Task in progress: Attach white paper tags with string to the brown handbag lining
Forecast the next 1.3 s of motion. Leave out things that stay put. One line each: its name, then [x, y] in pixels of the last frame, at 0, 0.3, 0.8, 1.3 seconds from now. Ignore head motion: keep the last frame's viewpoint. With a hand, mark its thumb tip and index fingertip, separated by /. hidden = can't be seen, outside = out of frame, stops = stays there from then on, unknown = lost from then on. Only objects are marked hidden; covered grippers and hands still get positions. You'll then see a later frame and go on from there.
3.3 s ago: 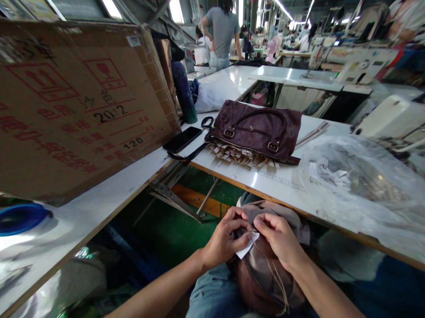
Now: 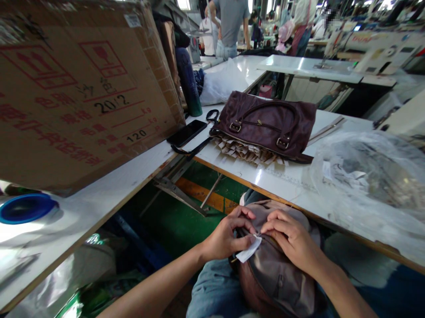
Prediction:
right hand: [269, 229]/[264, 235] [267, 228]/[262, 236] [265, 231]/[260, 237] [270, 230]/[272, 234]

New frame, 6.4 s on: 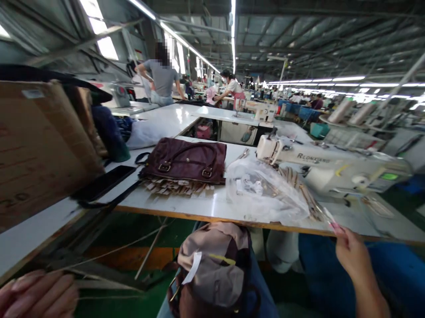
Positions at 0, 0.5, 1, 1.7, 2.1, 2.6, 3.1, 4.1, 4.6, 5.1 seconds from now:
brown handbag with beige lining turned out: [212, 269] [212, 269] [211, 285] [220, 290] [236, 297] [242, 301] [238, 286] [243, 287] [239, 286] [236, 282]
white paper tag: [193, 268] [193, 268] [193, 268] [209, 279] [218, 277] [229, 274] [230, 262] [228, 260] [227, 267] [224, 260]
pink thread snips: [331, 223] [333, 214] stops
right hand: [336, 232]/[333, 227] [340, 208]/[341, 206] [215, 263]/[214, 252] [246, 281]/[235, 278] [252, 284]/[244, 285] [272, 296]/[273, 282] outside/[247, 271] [237, 257]/[244, 267] [252, 276]/[245, 270] [246, 274]/[241, 260]

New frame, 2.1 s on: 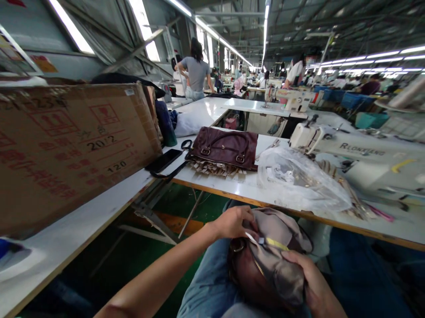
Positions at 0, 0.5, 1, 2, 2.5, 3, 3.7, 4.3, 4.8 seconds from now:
brown handbag with beige lining turned out: [267, 258] [273, 260] [268, 251] [273, 252] [269, 251] [267, 246] stops
white paper tag: [252, 238] [262, 238] [262, 230] [259, 230] [259, 235] [256, 229] [256, 231] [251, 235] [253, 235]
left hand: [254, 238]/[258, 232] [251, 236]/[251, 232] [249, 234]/[256, 227] [256, 235]/[258, 229] [244, 235]/[247, 235] [258, 236]/[255, 228] [259, 235]/[262, 234] [255, 247]/[260, 240] [253, 242]/[260, 239]
right hand: [282, 251]/[274, 251] [303, 262]/[303, 254] [286, 304]/[275, 243] [268, 228]/[273, 238] [283, 244]/[275, 241] [277, 242]/[271, 232] [280, 242]/[273, 234] [279, 248]/[276, 240] [280, 246]/[276, 239]

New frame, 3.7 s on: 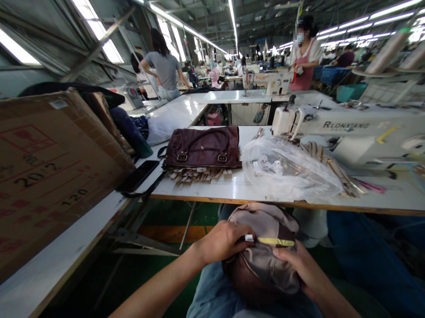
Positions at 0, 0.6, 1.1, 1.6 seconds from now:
left hand: [251, 244]/[255, 241] [249, 258]/[254, 248] [246, 252]/[254, 247] [247, 242]/[246, 227]

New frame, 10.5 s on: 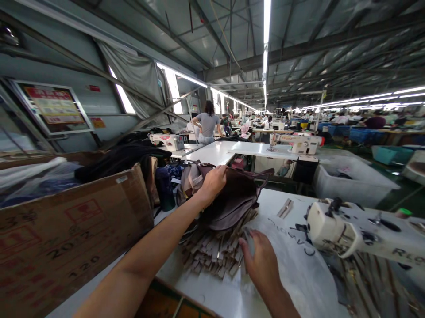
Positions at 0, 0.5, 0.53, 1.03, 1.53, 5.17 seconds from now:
dark brown leather handbag: [229, 200] [223, 181] [221, 182] [160, 238] outside hidden
left hand: [226, 172]/[229, 170] [184, 154]/[190, 149] [175, 154]/[181, 149] outside unknown
right hand: [243, 238]/[247, 230] [254, 194]/[252, 187] [254, 194]/[252, 186] [209, 301]/[196, 251] outside unknown

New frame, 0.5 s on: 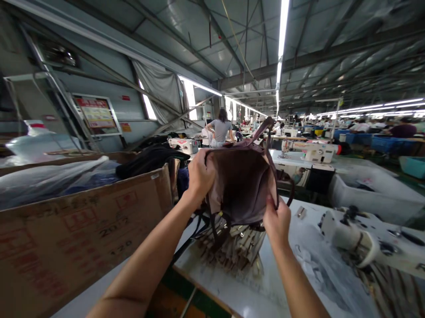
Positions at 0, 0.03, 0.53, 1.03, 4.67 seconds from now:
dark brown leather handbag: [239, 184] [237, 184] [191, 225] outside hidden
left hand: [212, 157]/[215, 153] [205, 156]/[209, 152] [76, 254]/[83, 236] unknown
right hand: [270, 195]/[267, 190] [270, 195]/[267, 189] [251, 250]/[240, 220] outside unknown

